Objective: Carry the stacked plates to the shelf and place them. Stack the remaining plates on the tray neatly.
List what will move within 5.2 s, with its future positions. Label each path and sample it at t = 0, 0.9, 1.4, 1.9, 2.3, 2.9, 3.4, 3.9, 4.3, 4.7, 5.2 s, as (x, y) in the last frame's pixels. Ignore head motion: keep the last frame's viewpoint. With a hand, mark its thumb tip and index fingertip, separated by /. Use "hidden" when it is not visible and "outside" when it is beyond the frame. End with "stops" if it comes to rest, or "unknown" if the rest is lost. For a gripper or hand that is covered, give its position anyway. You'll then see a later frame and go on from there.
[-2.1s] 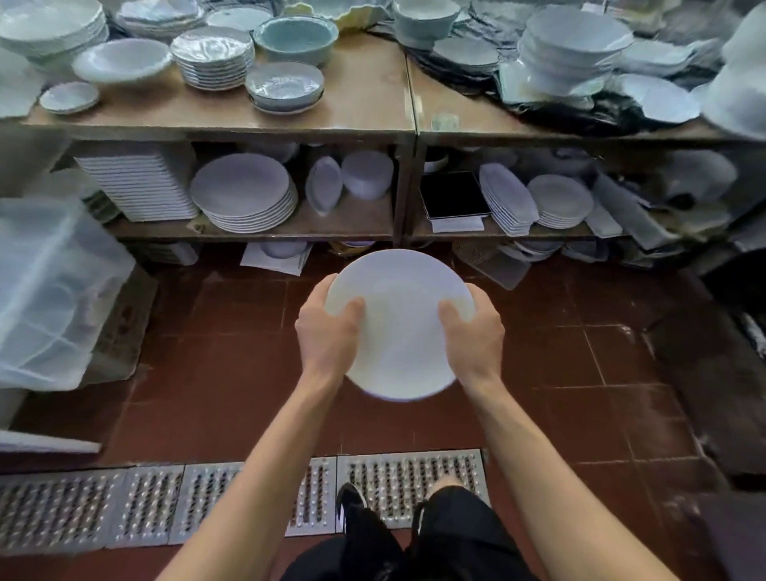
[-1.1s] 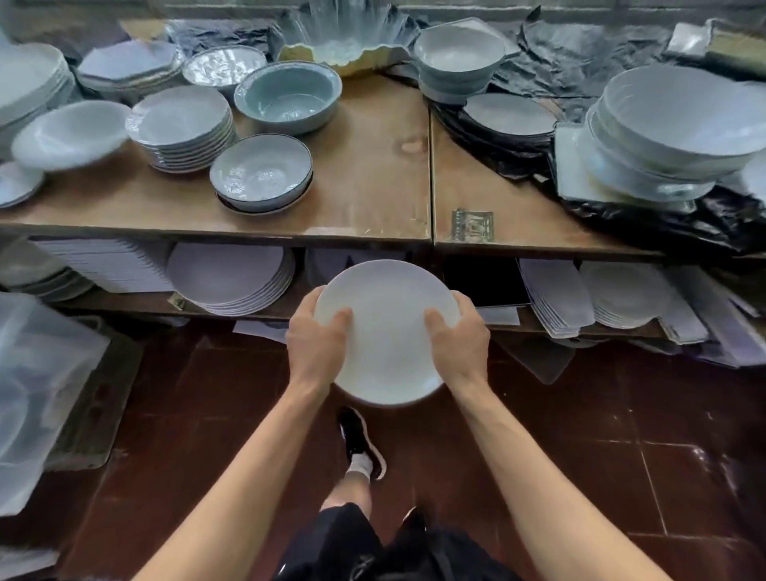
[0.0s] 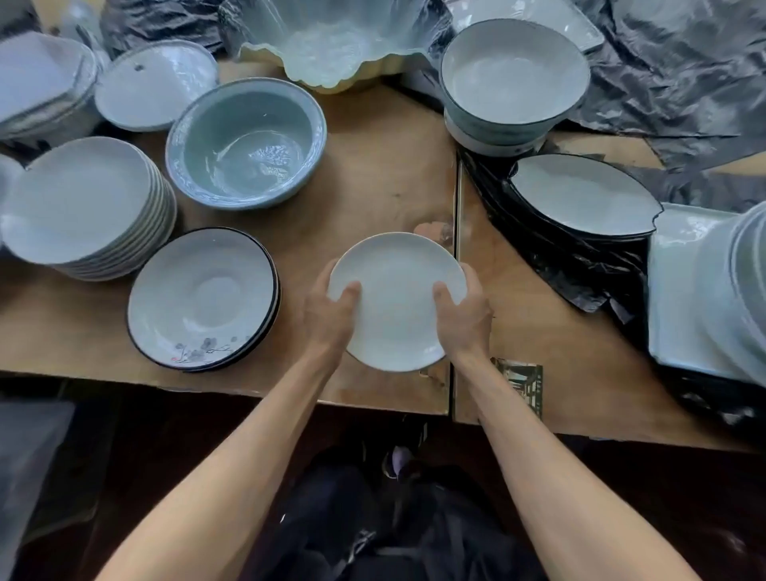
stack of small white plates: (396, 301) (390, 293) (395, 293) (388, 281) (388, 281) hidden hidden hidden hidden hidden hidden
left hand: (355, 283)/(348, 260) (357, 272)/(348, 253) (374, 261)/(378, 241) (519, 340)/(536, 329) (668, 575)/(663, 564) outside outside unknown
right hand: (443, 283)/(443, 269) (425, 278)/(439, 265) (442, 284)/(444, 274) (542, 391)/(541, 394) outside outside outside unknown

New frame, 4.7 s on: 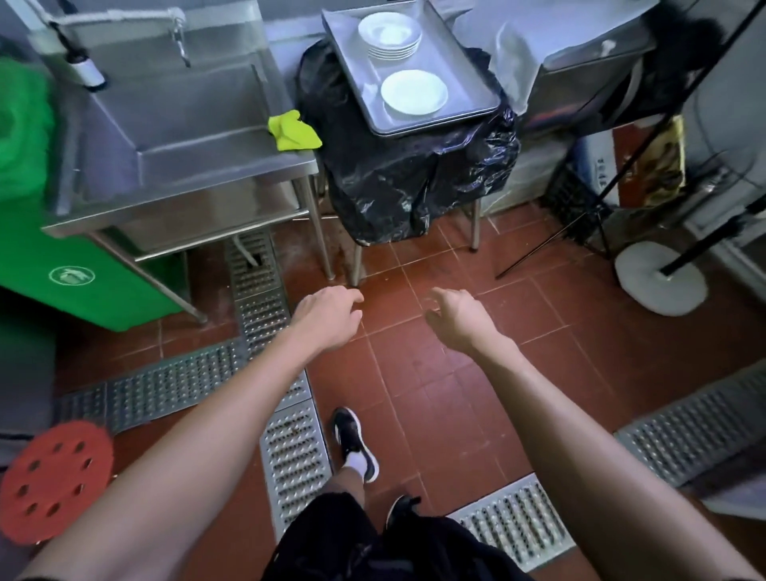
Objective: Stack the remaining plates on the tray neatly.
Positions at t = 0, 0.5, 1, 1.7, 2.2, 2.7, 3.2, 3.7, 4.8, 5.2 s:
small white plate: (414, 92) (414, 92) (414, 92) (414, 92) (413, 91) (415, 87) (408, 45) (396, 31) (390, 36) (389, 35)
left hand: (359, 311)/(360, 298) (364, 196)/(368, 193) (379, 139)/(383, 136) (382, 90)/(383, 83) (384, 100)/(387, 94) (388, 90)/(394, 85) (380, 48)/(386, 47) (371, 31)/(378, 29) (370, 32)/(356, 29) (372, 35)/(359, 28)
right hand: (431, 311)/(428, 298) (425, 201)/(426, 199) (425, 150)/(427, 140) (440, 95)/(443, 91) (441, 92)/(441, 89) (442, 85)/(445, 83) (437, 44)/(437, 41) (423, 29)/(425, 27) (408, 17)/(410, 22) (407, 17)/(413, 21)

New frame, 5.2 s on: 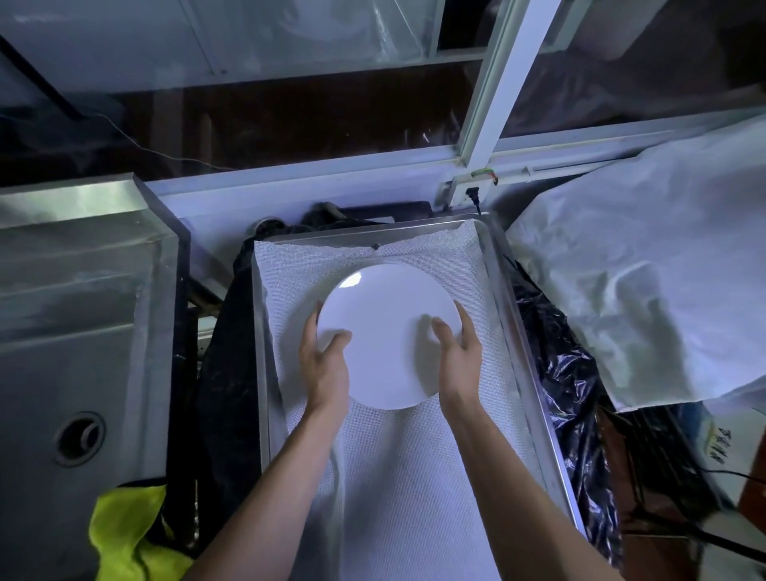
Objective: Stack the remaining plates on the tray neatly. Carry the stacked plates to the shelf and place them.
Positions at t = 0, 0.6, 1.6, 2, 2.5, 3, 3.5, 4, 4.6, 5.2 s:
small white plate: (389, 335) (399, 373) (483, 540) outside hidden hidden hidden hidden hidden hidden
left hand: (349, 335)/(326, 302) (357, 371)/(345, 331) (426, 493)/(420, 455) outside unknown
right hand: (434, 320)/(448, 300) (443, 363)/(460, 336) (542, 527)/(558, 501) outside unknown

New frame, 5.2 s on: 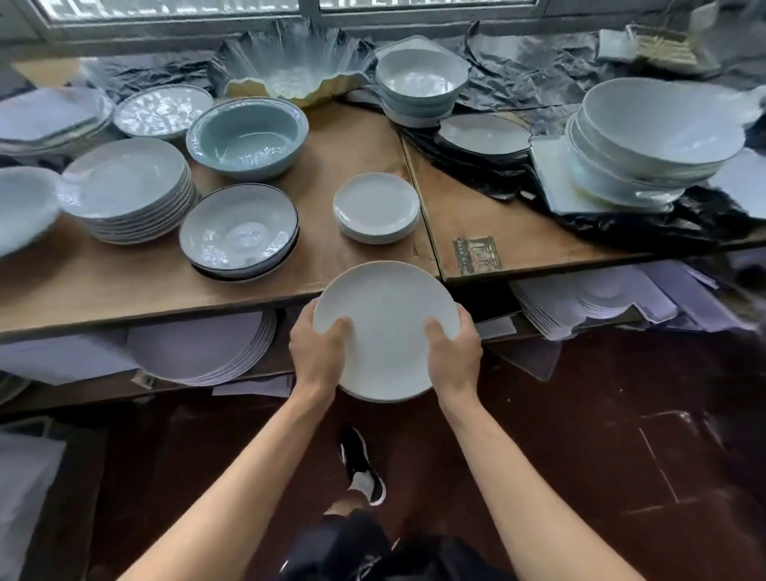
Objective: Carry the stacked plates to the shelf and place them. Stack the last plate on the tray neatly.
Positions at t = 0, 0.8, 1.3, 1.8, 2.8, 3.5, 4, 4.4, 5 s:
small white plate: (387, 331) (374, 217) (381, 206) (379, 201) (380, 200) (378, 196) (378, 196) hidden hidden
left hand: (345, 321)/(339, 297) (344, 207)/(341, 189) (353, 194)/(331, 191) (353, 193)/(333, 188) (350, 194)/(342, 177) (404, 202)/(411, 199) (594, 363)/(590, 359) outside unknown
right hand: (432, 319)/(437, 300) (407, 205)/(412, 194) (409, 192)/(416, 184) (406, 188)/(411, 178) (406, 195)/(413, 184) (439, 226)/(447, 217) (620, 437)/(639, 427) outside unknown

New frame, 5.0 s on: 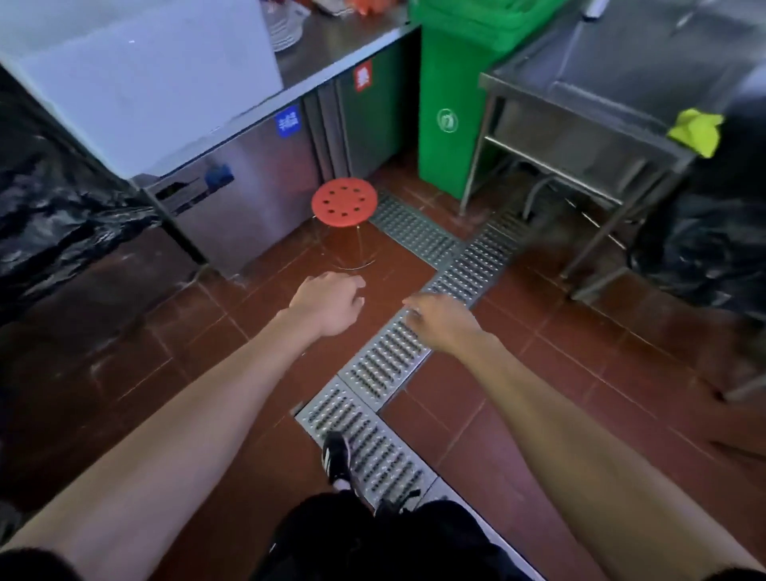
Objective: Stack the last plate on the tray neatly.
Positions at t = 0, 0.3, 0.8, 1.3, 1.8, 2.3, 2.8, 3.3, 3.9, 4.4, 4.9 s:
left hand: (361, 297)/(363, 284) (484, 269)/(486, 263) (654, 227)/(655, 225) outside outside outside outside outside outside outside outside
right hand: (407, 315)/(404, 303) (536, 294)/(533, 284) (715, 273)/(718, 275) outside outside outside outside outside outside outside outside

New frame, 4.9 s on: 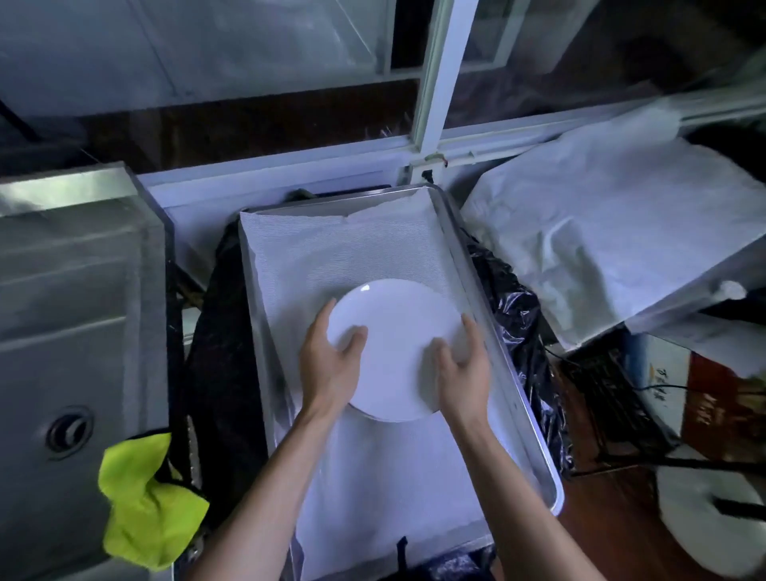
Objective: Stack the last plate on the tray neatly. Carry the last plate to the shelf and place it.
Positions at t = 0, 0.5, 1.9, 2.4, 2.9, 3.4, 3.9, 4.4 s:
stack of small white plates: (396, 350) (507, 407) hidden hidden hidden hidden hidden hidden
left hand: (360, 329)/(334, 299) (475, 377)/(464, 336) unknown
right hand: (438, 340)/(459, 317) (576, 432)/(607, 404) unknown

